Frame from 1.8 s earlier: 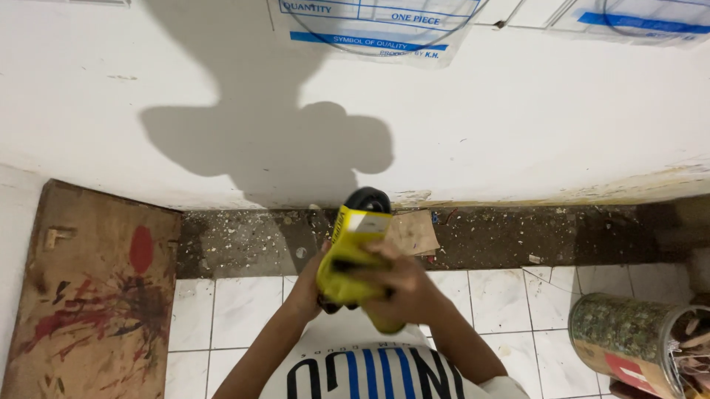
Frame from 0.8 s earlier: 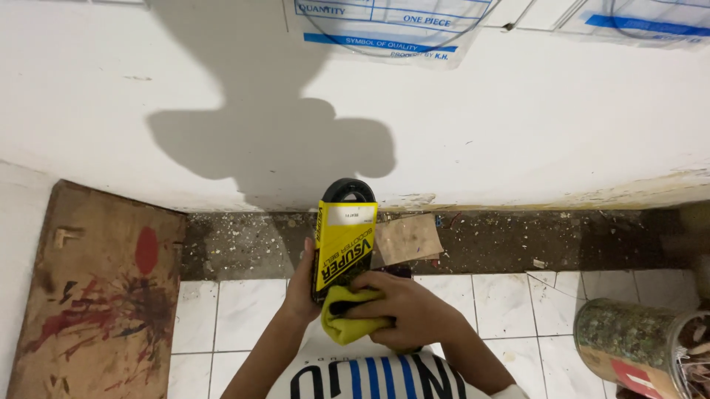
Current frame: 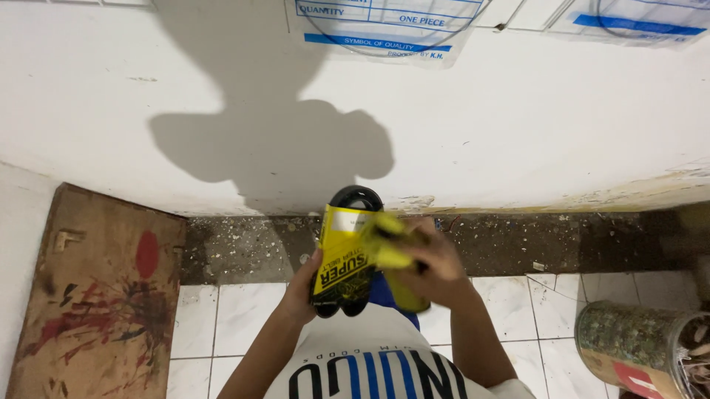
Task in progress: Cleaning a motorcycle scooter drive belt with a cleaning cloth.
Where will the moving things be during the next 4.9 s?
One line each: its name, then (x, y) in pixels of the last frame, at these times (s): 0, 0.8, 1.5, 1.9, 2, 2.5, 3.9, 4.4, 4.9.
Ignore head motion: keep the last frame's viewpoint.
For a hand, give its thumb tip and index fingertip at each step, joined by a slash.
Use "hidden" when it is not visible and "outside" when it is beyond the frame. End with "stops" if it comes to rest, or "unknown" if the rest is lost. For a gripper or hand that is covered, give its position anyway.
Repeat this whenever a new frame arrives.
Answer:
black scooter belt in yellow sleeve: (347, 250) (356, 257) (350, 257) (343, 242) (341, 242) (354, 267) (339, 255) (344, 267) (342, 248)
yellow cleaning cloth: (395, 255) (415, 238) (401, 268) (374, 300) (368, 315) (406, 241) (368, 285) (377, 270) (353, 293)
left hand: (314, 252)/(343, 256) (320, 251)/(348, 257) (333, 259)/(341, 250) (327, 238)/(342, 243) (326, 239)/(340, 243) (336, 263)/(343, 261) (313, 245)/(351, 252) (330, 249)/(358, 258) (312, 235)/(351, 243)
right hand: (391, 270)/(386, 244) (407, 256)/(409, 230) (397, 286)/(393, 260) (382, 315)/(368, 295) (382, 324)/(364, 314) (404, 244)/(402, 228) (359, 297)/(352, 274) (371, 281)/(367, 260) (360, 314)/(346, 290)

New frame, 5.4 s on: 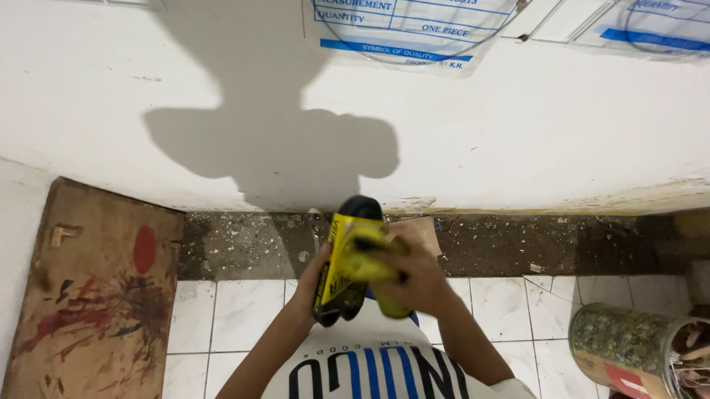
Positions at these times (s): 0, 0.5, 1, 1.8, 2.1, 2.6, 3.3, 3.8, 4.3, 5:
black scooter belt in yellow sleeve: (342, 259) (327, 233) (349, 259) (350, 267) (333, 252) (345, 268) (345, 244) (335, 240) (352, 280) (324, 234)
yellow cleaning cloth: (376, 266) (345, 298) (389, 237) (401, 226) (375, 272) (389, 248) (361, 275) (345, 303) (386, 249) (368, 297)
left hand: (323, 243)/(354, 249) (297, 225)/(333, 218) (322, 242)/(356, 241) (314, 248)/(345, 251) (298, 235)/(333, 233) (325, 251)/(352, 252) (314, 239)/(348, 236) (303, 237)/(337, 229) (347, 264)/(365, 270) (291, 233)/(321, 219)
right hand: (372, 282)/(361, 256) (366, 318)/(341, 298) (379, 251)/(377, 228) (394, 238)/(395, 215) (372, 285)/(363, 260) (388, 263)/(381, 238) (360, 285)/(353, 260) (360, 320)/(341, 299) (381, 258)/(384, 235) (374, 313)/(360, 291)

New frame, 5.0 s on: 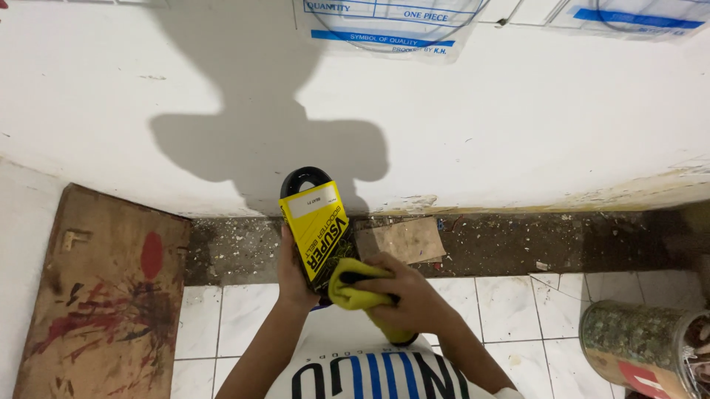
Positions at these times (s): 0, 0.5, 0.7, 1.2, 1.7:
black scooter belt in yellow sleeve: (317, 231) (324, 231) (329, 232) (329, 238) (328, 240)
yellow cleaning cloth: (362, 290) (408, 259) (400, 269) (377, 265) (375, 260)
left hand: (284, 230)/(314, 215) (295, 222)/(321, 222) (304, 226)/(318, 230) (312, 234)/(321, 220) (311, 241)/(319, 231)
right hand: (369, 306)/(354, 284) (407, 267)/(401, 246) (401, 278)/(395, 258) (376, 274)/(371, 249) (371, 268)/(368, 253)

